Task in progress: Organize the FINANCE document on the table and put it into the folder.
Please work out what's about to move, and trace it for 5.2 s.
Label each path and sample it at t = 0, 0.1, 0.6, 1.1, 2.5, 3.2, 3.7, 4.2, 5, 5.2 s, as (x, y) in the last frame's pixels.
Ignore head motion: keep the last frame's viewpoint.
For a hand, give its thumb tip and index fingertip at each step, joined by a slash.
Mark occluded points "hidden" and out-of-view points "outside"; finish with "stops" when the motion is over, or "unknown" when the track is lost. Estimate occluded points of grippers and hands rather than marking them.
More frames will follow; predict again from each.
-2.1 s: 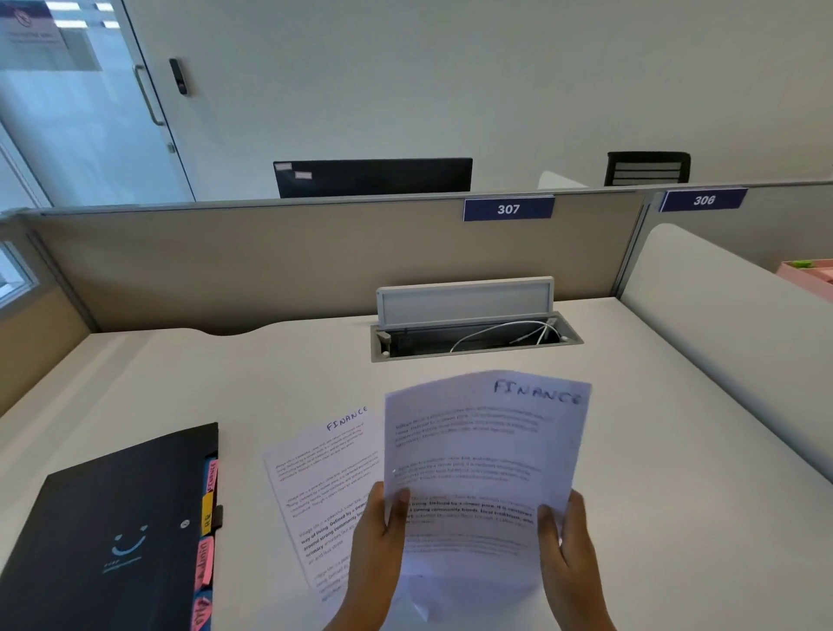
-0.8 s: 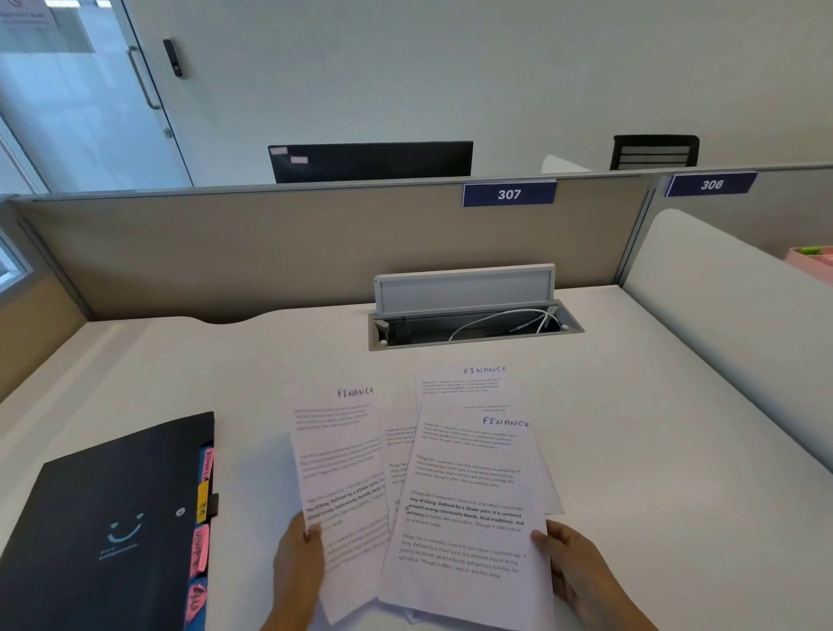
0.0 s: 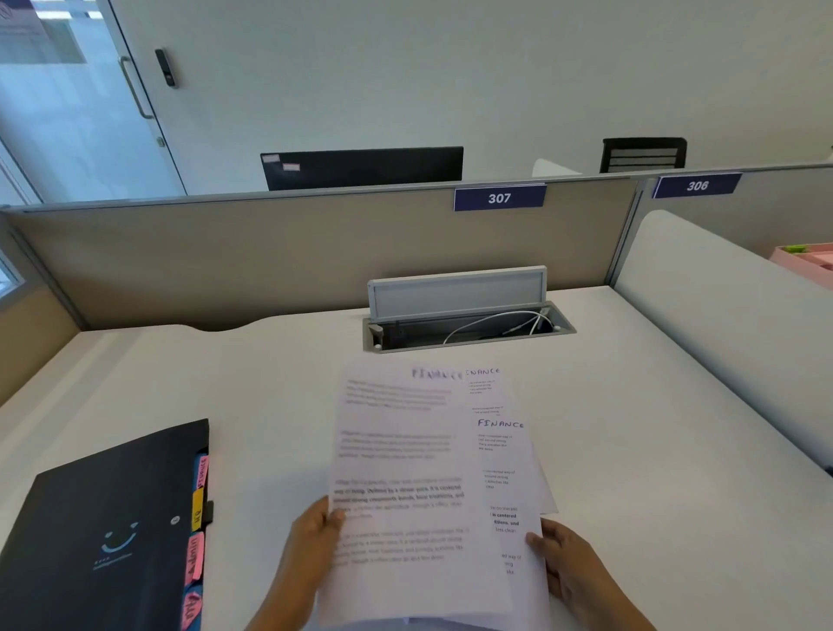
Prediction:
stack of FINANCE papers: (514, 514) (519, 514) (522, 489) (482, 479) (445, 434) (450, 474) (378, 489) (375, 522) (373, 528) (374, 529)
FINANCE sheet: (407, 488) (418, 514) (450, 543) (467, 534) (445, 461) hidden hidden hidden hidden hidden
FINANCE sheet: (391, 454) (391, 454) (391, 454) (391, 454) (391, 454) (391, 454) (391, 454) (391, 454) (494, 562) (480, 546)
left hand: (339, 511)/(356, 503) (353, 530)/(370, 525) (380, 563)/(395, 567) (386, 542)/(392, 547) (395, 465)/(392, 459) (383, 489)/(389, 484) (321, 525)/(318, 517) (316, 555)/(314, 547) stops
right hand: (526, 539)/(519, 526) (526, 538)/(518, 526) (529, 523)/(519, 528) (531, 539)/(525, 525) (514, 458)/(507, 448) (508, 478)/(496, 464) (503, 535)/(547, 501) (495, 555)/(533, 540) (576, 534)/(593, 519) (563, 504)/(598, 497)

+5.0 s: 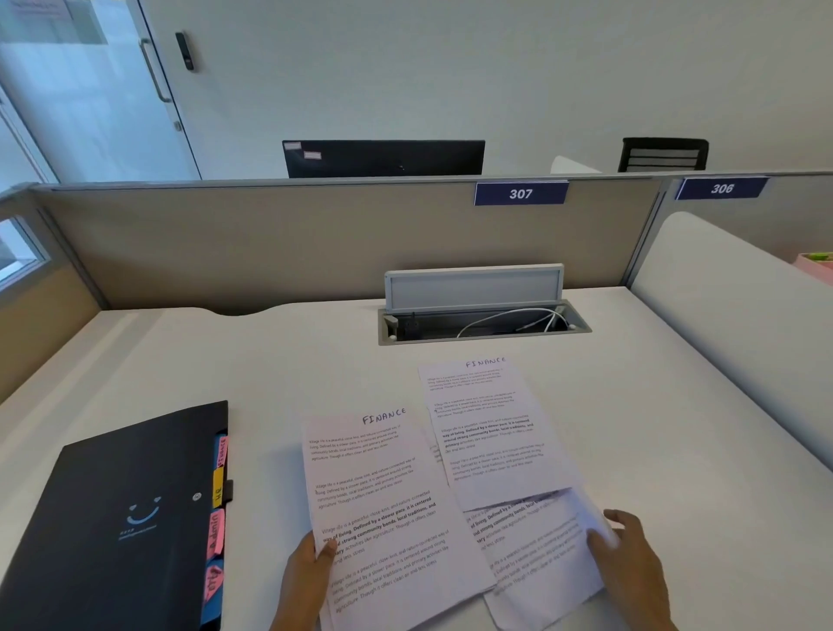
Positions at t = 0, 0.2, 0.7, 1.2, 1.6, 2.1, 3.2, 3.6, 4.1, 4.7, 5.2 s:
stack of FINANCE papers: (388, 514) (389, 515) (390, 517) (391, 519) (362, 534) (398, 511) (412, 465) (381, 496) (382, 500) (383, 503) (355, 512)
FINANCE sheet: (492, 429) (492, 429) (484, 425) (497, 408) (423, 493) (402, 527) hidden hidden hidden hidden hidden
FINANCE sheet: (534, 546) (528, 529) (528, 529) (528, 529) (528, 529) (528, 529) (528, 529) (523, 507) (520, 512) (564, 453) (409, 531)
left hand: (330, 542)/(331, 533) (330, 542)/(330, 532) (331, 539)/(335, 530) (329, 539)/(335, 529) (332, 526)/(342, 541) (340, 524)/(347, 510) (350, 520)/(356, 516) (326, 538)/(328, 535) (326, 543)/(332, 538) (327, 544)/(333, 539) (327, 545)/(335, 547)
right hand: (590, 529)/(607, 516) (577, 500)/(612, 495) (534, 470)/(568, 473) (577, 443)/(575, 444) (514, 549)/(517, 556) (484, 543)/(495, 516) (489, 509)/(499, 471) (543, 510)/(579, 472) (539, 531)/(569, 497) (611, 464)/(615, 462) (464, 520)/(475, 509)

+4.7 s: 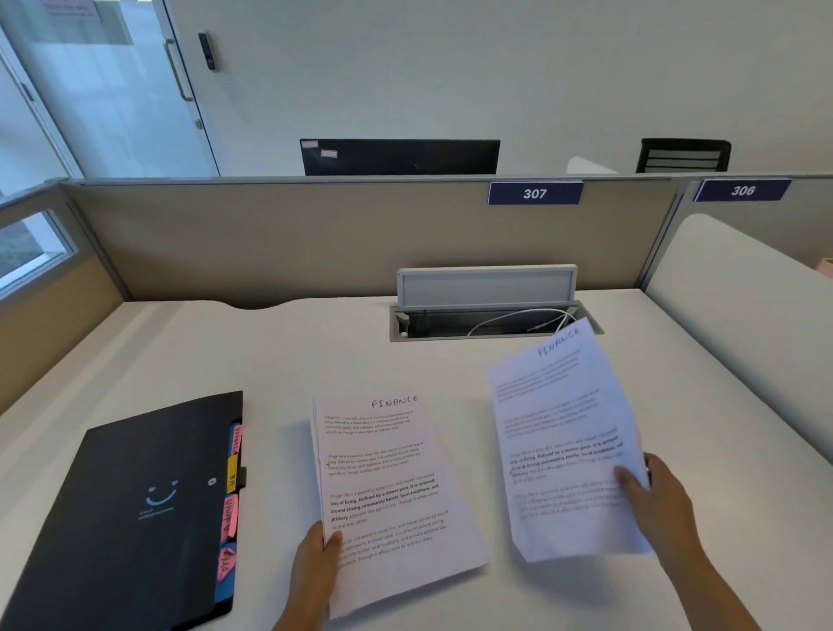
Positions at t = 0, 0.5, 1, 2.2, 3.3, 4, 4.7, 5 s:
black smiley folder: (141, 510) (141, 510) (141, 510) (141, 510) (141, 510) (141, 510) (128, 525) (157, 515)
stack of FINANCE papers: (391, 494) (364, 502) (396, 509) (443, 434) (401, 458) (362, 451) (271, 466) (280, 474)
FINANCE sheet: (570, 445) (417, 511) (394, 537) hidden hidden hidden hidden hidden
left hand: (335, 532)/(342, 528) (336, 533)/(344, 535) (337, 532)/(343, 520) (371, 448)/(385, 433) (299, 514)/(305, 497) (209, 552)/(178, 515) (181, 516)/(162, 471) (218, 516)/(202, 471)
right hand: (619, 464)/(623, 462) (471, 514)/(481, 504) (480, 538)/(489, 503) (506, 444)/(497, 433) (456, 539)/(443, 520) (419, 532)/(407, 509) (339, 536)/(320, 509) (334, 527)/(315, 501)

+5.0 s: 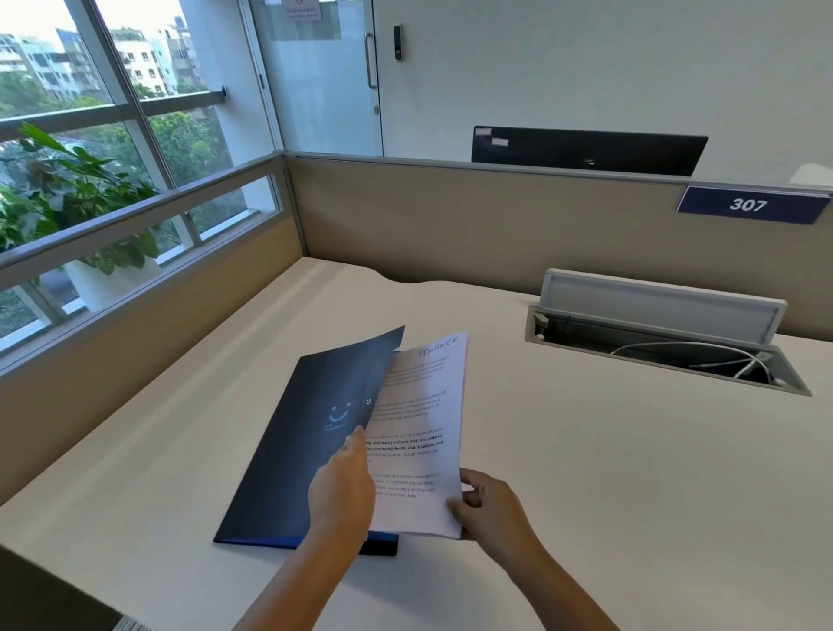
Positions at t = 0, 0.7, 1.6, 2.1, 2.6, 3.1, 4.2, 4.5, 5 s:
black smiley folder: (316, 436) (374, 445) (397, 455) (521, 471) (552, 491) stops
left hand: (362, 454)/(355, 412) (417, 459)/(412, 422) (330, 453)/(323, 472) (440, 463)/(430, 456) (480, 490)/(463, 463) (475, 491)/(466, 477) stops
right hand: (454, 501)/(440, 472) (417, 502)/(413, 502) (468, 491)/(479, 519) (598, 523)/(610, 557) (665, 537)/(668, 526) (642, 515)/(632, 504) (624, 512)/(613, 477) (627, 508)/(613, 475) (606, 501)/(607, 478)

